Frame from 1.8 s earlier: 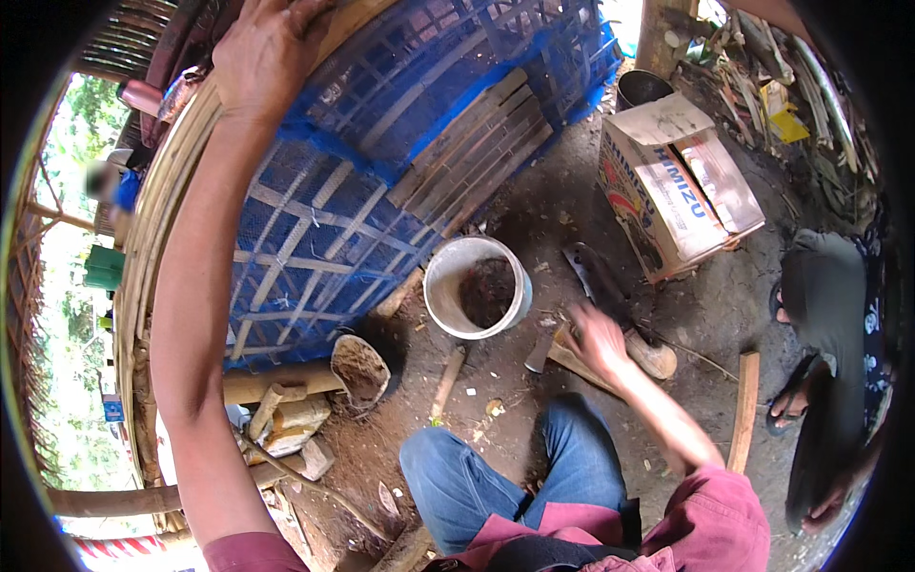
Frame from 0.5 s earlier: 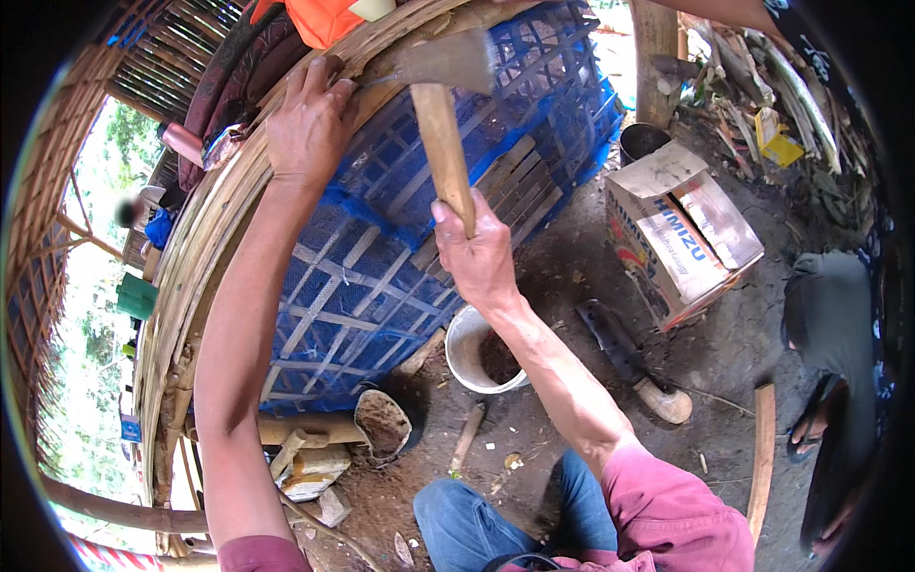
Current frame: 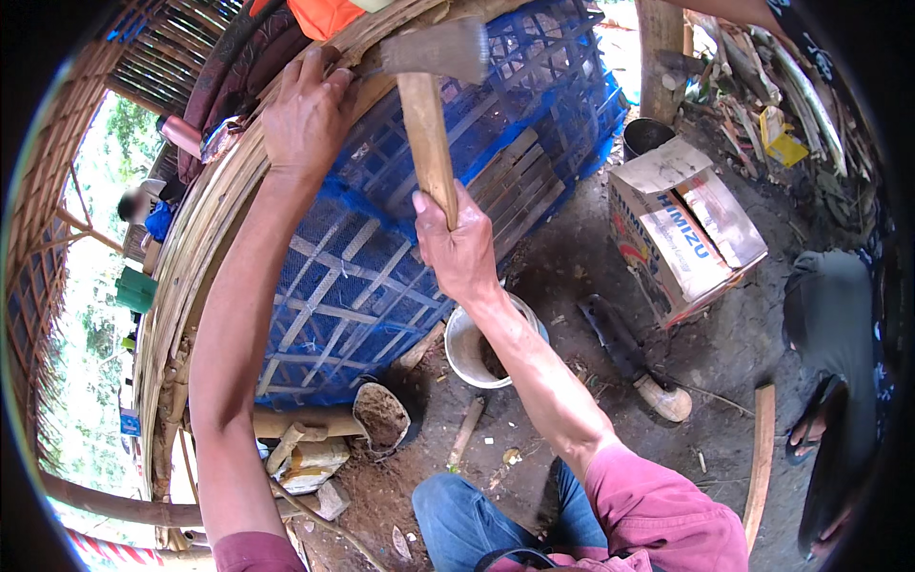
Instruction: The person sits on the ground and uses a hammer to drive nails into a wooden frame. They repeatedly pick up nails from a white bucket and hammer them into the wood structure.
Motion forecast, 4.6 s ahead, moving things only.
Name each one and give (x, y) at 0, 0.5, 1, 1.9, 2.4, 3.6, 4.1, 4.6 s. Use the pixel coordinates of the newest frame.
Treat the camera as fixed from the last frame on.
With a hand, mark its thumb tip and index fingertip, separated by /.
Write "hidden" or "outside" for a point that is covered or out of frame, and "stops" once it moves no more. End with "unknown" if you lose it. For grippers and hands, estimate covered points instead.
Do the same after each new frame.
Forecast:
hatchet with wooden handle: (422, 107) (466, 121) (442, 26) (477, 246) (518, 421) (475, 473) (482, 476) (487, 468)
short wooden stick: (389, 51) (395, 53) (392, 59) (431, 292) (495, 456) stops
long metal nail: (363, 76) (357, 79) hidden hidden hidden (482, 470) stops
left hand: (354, 84)/(340, 79) (349, 86)/(344, 80) (353, 92)/(342, 84) (411, 344)/(408, 328) (490, 476)/(487, 471) stops
right hand: (419, 200)/(424, 205) (429, 211)/(431, 213) (396, 96)/(414, 83) (422, 304)/(451, 259) (510, 467)/(516, 444) (507, 492)/(514, 479) (513, 491)/(522, 476) (513, 489)/(525, 473)

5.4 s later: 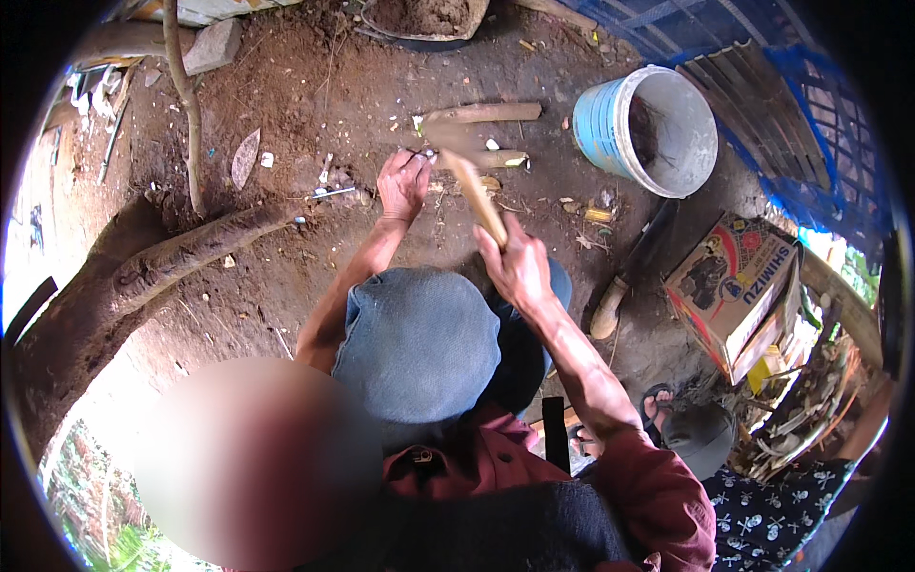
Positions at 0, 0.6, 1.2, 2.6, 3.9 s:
hatchet with wooden handle: (466, 174) (455, 189) (568, 202) (568, 246) (572, 246)
left hand: (428, 167)/(425, 162) (425, 165)/(422, 160) (423, 168)/(419, 160) (619, 123)/(624, 134) (647, 133)/(660, 119)
right hand: (479, 231)/(498, 231) (474, 230)/(495, 224) (563, 256)/(561, 269) (562, 279)/(558, 305) (567, 284)/(562, 306)

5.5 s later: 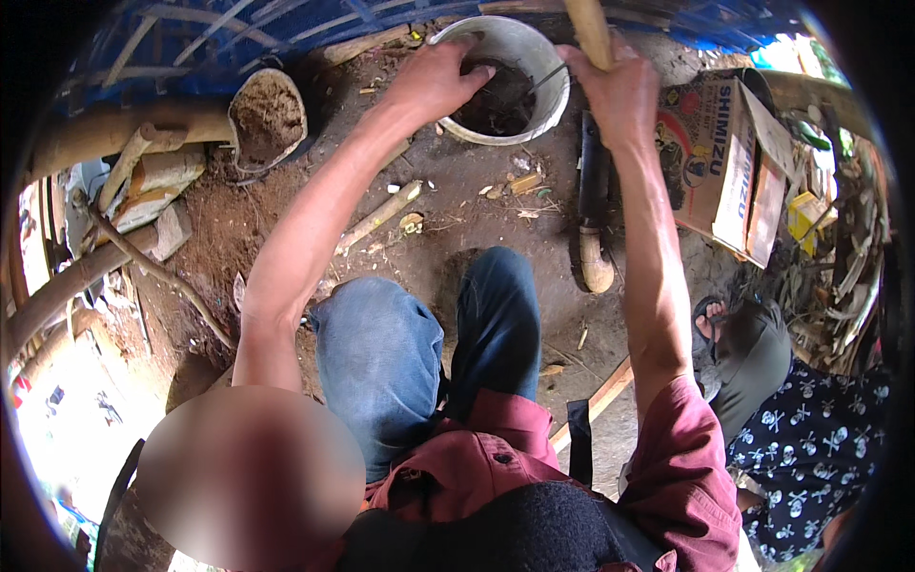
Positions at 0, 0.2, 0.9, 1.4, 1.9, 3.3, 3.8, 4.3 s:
hatchet with wooden handle: (583, 11) outside (484, 175) (472, 194) (434, 215) (428, 209) (442, 196) (429, 194)
long metal nail: (546, 79) (513, 99) (430, 160) (394, 192) (392, 197) (394, 192) stops
left hand: (493, 70)/(471, 43) (479, 69)/(478, 59) (386, 202)/(388, 198) (400, 205)/(399, 195) (407, 205)/(403, 199) stops
right hand: (562, 55)/(596, 44) (606, 65)/(644, 52) (491, 225)/(502, 224) (487, 241)/(504, 231) (466, 249)/(478, 235) (454, 243)/(475, 231) (451, 237)/(477, 231) (443, 235)/(468, 229)

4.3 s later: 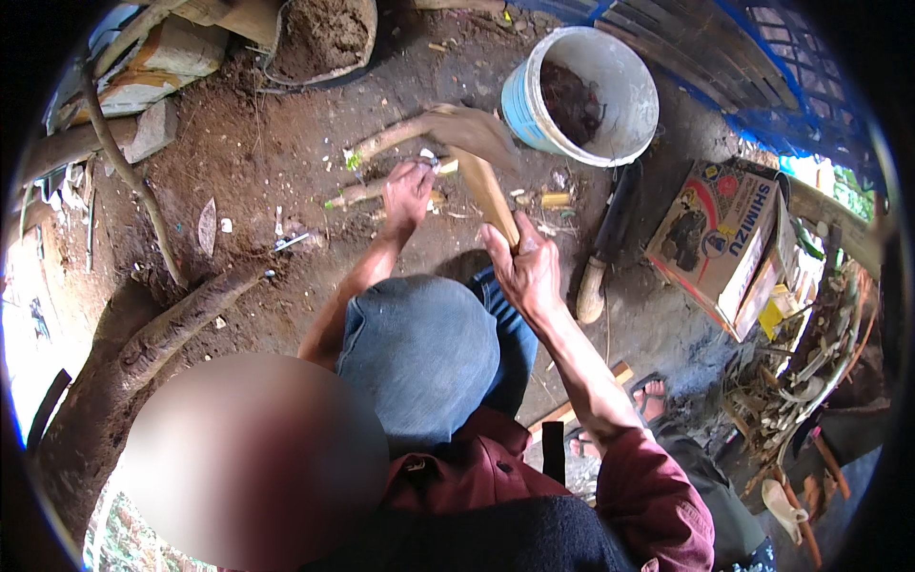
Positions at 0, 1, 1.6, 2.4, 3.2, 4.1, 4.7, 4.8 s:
hatchet with wooden handle: (479, 179) (606, 201) (801, 219) hidden hidden hidden hidden hidden
short wooden stick: (390, 183) (470, 128) (796, 149) hidden hidden hidden hidden hidden
long metal nail: (427, 157) hidden (789, 205) hidden hidden hidden hidden hidden
left hand: (435, 173)/(430, 170) (502, 110)/(512, 97) (765, 292)/(818, 291) unknown
right hand: (482, 228)/(504, 231) (535, 225)/(541, 215) (781, 150)/(778, 129) unknown

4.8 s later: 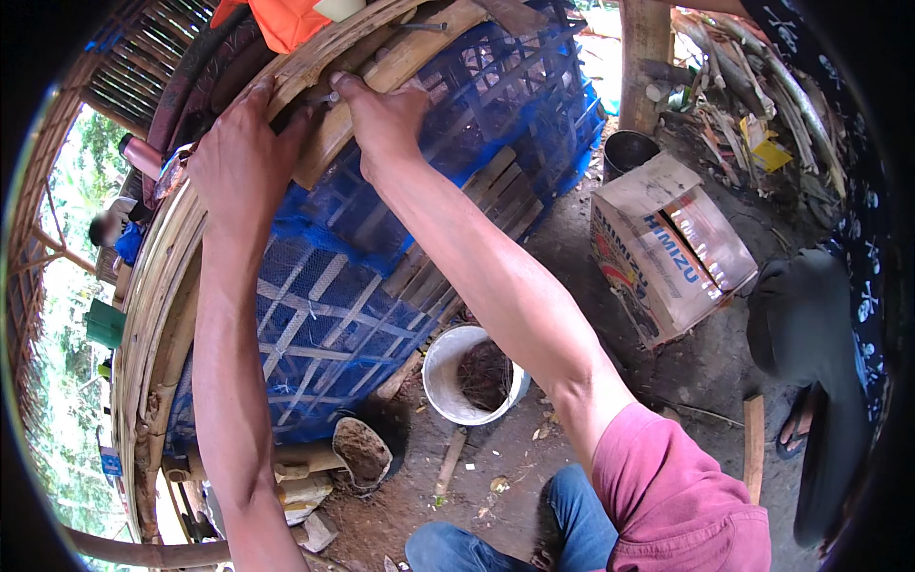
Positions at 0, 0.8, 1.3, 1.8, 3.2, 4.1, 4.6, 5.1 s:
hatchet with wooden handle: (429, 39) (450, 23) (446, 33) (496, 32) (467, 6) (511, 103) (435, 79) (412, 30)
short wooden stick: (352, 63) (354, 66) (353, 72) (369, 77) (362, 55) (385, 61) (386, 105) (365, 75)
long metal nail: (326, 99) (317, 104) (311, 112) (345, 98) (326, 77) hidden hidden (324, 101)
long metal nail: (422, 26) (424, 30) (427, 38) (467, 35) hidden hidden hidden hidden
left hand: (304, 111)/(271, 78) (302, 109)/(273, 74) (307, 106)/(293, 61) (305, 188)/(302, 137) (321, 96)/(310, 73) (321, 73)/(303, 69) (332, 83)/(318, 73) (326, 128)/(304, 116)
right hand: (334, 79)/(360, 54) (388, 38)/(399, 31) (395, 26)/(403, 23) (425, 31)/(446, 17) (396, 28)/(416, 21) (447, 158)/(463, 139) (377, 138)/(397, 126) (352, 87)/(374, 79)

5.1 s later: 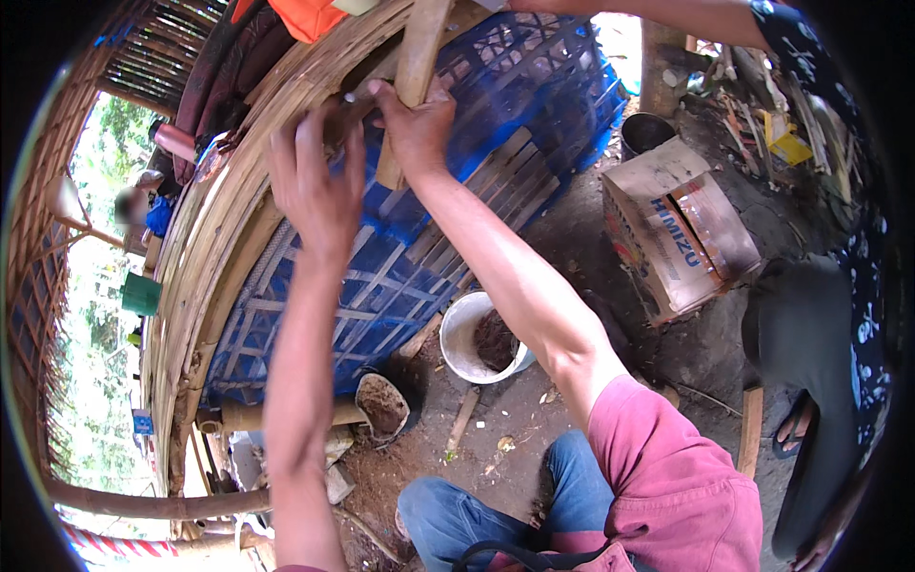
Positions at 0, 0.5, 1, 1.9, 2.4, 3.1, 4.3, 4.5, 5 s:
hatchet with wooden handle: (425, 29) (418, 35) (444, 23) (440, 26) (432, 17) (425, 38) (444, 153) (411, 135) (502, 290)
short wooden stick: (383, 74) (363, 91) (378, 91) (373, 97) (370, 89) (369, 73) (372, 65) (362, 74) (376, 67)
long metal nail: (347, 99) (346, 85) (387, 82) (373, 99) (364, 95) (357, 90) (353, 81) (348, 83) (360, 93)
left hand: (351, 125)/(331, 115) (328, 118)/(327, 118) (348, 107)/(344, 106) (346, 139)/(322, 136) (350, 156)/(319, 140) (339, 109)/(317, 73) stops
right hand: (373, 83)/(393, 74) (370, 74)/(389, 64) (389, 65)/(401, 63) (380, 71)/(390, 67) (374, 65)/(389, 60) (384, 82)/(395, 84) (398, 181)/(411, 163) (396, 183)/(409, 168) (511, 325)/(519, 311)

